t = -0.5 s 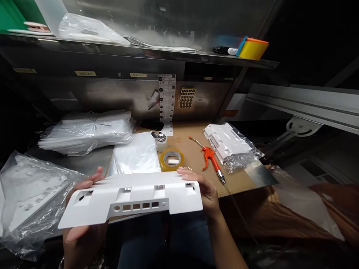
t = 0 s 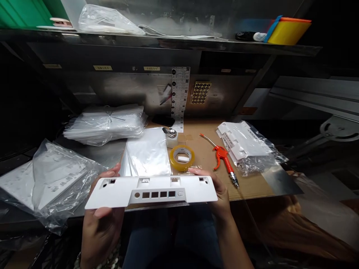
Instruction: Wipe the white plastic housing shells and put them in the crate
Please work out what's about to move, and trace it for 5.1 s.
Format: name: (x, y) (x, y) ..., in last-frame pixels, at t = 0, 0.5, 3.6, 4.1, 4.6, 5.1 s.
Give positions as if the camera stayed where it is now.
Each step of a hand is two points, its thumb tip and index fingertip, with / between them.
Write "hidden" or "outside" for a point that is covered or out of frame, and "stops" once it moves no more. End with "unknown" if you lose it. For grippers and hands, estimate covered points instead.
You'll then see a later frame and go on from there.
white plastic housing shell: (151, 191) (157, 192) (126, 197) (126, 196) (134, 192) (140, 189)
small white wiping pad: (183, 158) (183, 158) (167, 169) (159, 177) (146, 185) (128, 202)
left hand: (100, 202)/(114, 175) (98, 226)/(113, 178) (91, 210)/(98, 185) (88, 216)/(93, 179) unknown
right hand: (199, 183)/(196, 173) (200, 185)/(200, 173) (170, 175)/(168, 171) (166, 180)/(162, 177) (156, 188)/(151, 185) (146, 201)/(140, 200)

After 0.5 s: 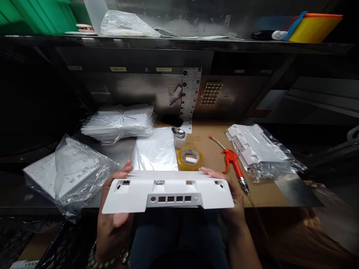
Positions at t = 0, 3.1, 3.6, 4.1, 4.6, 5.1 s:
white plastic housing shell: (167, 191) (135, 193) (136, 192) (143, 190) (150, 187) (144, 184)
small white wiping pad: (191, 159) (178, 169) (170, 176) (158, 183) (140, 199) (131, 204)
left hand: (115, 219)/(127, 175) (105, 203)/(110, 180) (102, 208)/(106, 174) unknown
right hand: (210, 188)/(210, 176) (180, 176)/(178, 171) (176, 180)/(172, 176) (166, 188)/(162, 184) (156, 200)/(150, 198) (143, 208)/(136, 208)

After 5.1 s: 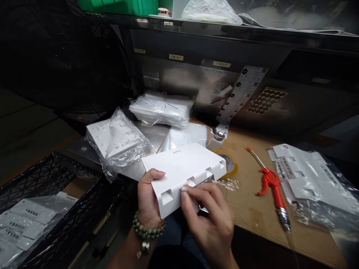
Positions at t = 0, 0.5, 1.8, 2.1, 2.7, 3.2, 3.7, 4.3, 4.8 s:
white plastic housing shell: (182, 173) (183, 174) hidden (169, 175) (185, 179) (189, 183) (195, 182) (205, 181) (209, 183)
small white wiping pad: (185, 190) (163, 206) (251, 202) (252, 197) (252, 190) (251, 189) (266, 192) (262, 182) (260, 179)
left hand: (165, 172)/(171, 155) (169, 171)/(183, 158) unknown
right hand: (184, 197)/(181, 194) (171, 208)/(165, 204) (248, 205)/(252, 198) (251, 200)/(253, 195) (252, 192)/(247, 186) (252, 191)/(246, 185) (265, 194)/(262, 187) (270, 182)/(260, 182) (266, 176)/(256, 181)

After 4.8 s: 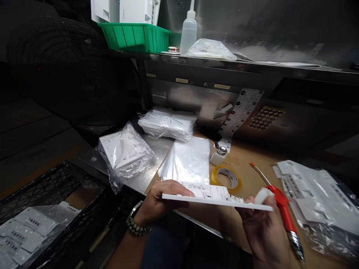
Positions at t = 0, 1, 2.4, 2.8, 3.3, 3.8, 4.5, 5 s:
white plastic housing shell: (212, 198) (193, 176) (195, 180) (200, 184) (223, 186) (203, 176) (197, 177) (202, 178)
small white wiping pad: (263, 197) (191, 199) (221, 176) (270, 173) (322, 213) (220, 210) (189, 212) (179, 214)
left hand: (185, 203)/(191, 197) (191, 194)/(198, 184) (179, 194)/(189, 190) (180, 203)/(194, 198) (172, 168)/(180, 160) (181, 165)/(194, 160) (180, 168)/(186, 159) (186, 173)/(179, 156)
right hand: (268, 193)/(259, 198) (196, 206)/(193, 202) (227, 181)/(224, 179) (279, 171)/(272, 169) (343, 218)/(324, 204) (223, 213)/(224, 202) (192, 215)/(187, 210) (190, 216)/(184, 212)

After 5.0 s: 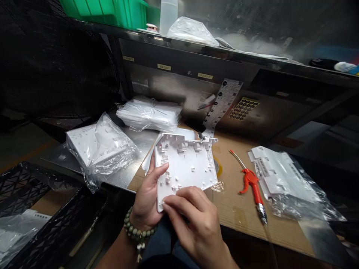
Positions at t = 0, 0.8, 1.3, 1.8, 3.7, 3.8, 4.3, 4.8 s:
white plastic housing shell: (185, 167) (167, 174) (158, 186) (172, 192) (92, 233) (95, 227) (107, 214) (106, 220)
small white wiping pad: (164, 203) (223, 191) (232, 168) (221, 163) (206, 164) stops
red air blow gun: (251, 183) (251, 183) (251, 183) (251, 183) hidden hidden hidden (176, 241)
left hand: (169, 163)/(162, 147) (138, 165)/(148, 152) (131, 181)/(132, 169) (142, 186)/(151, 175) (83, 249)/(82, 241) (94, 240)/(92, 235) (107, 212)/(110, 211) (99, 230)/(113, 215)
right hand: (172, 204)/(167, 201) (230, 193)/(228, 188) (241, 172)/(239, 167) (230, 166)/(229, 162) unknown

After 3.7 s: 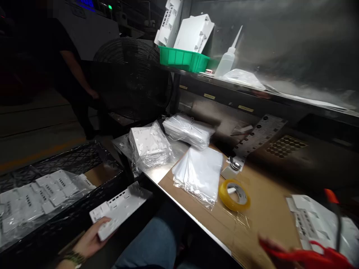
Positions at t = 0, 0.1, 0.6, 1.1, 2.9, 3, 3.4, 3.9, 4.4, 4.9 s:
white plastic housing shell: (121, 209) (123, 206) (132, 200) (132, 204) hidden hidden (213, 221) (222, 213) (223, 237) (260, 242)
red air blow gun: hidden hidden hidden (191, 251) (279, 224) (281, 226) (298, 218) stops
left hand: (112, 219)/(113, 212) (120, 216)/(119, 211) (133, 198)/(134, 198) (125, 210)/(138, 202) unknown

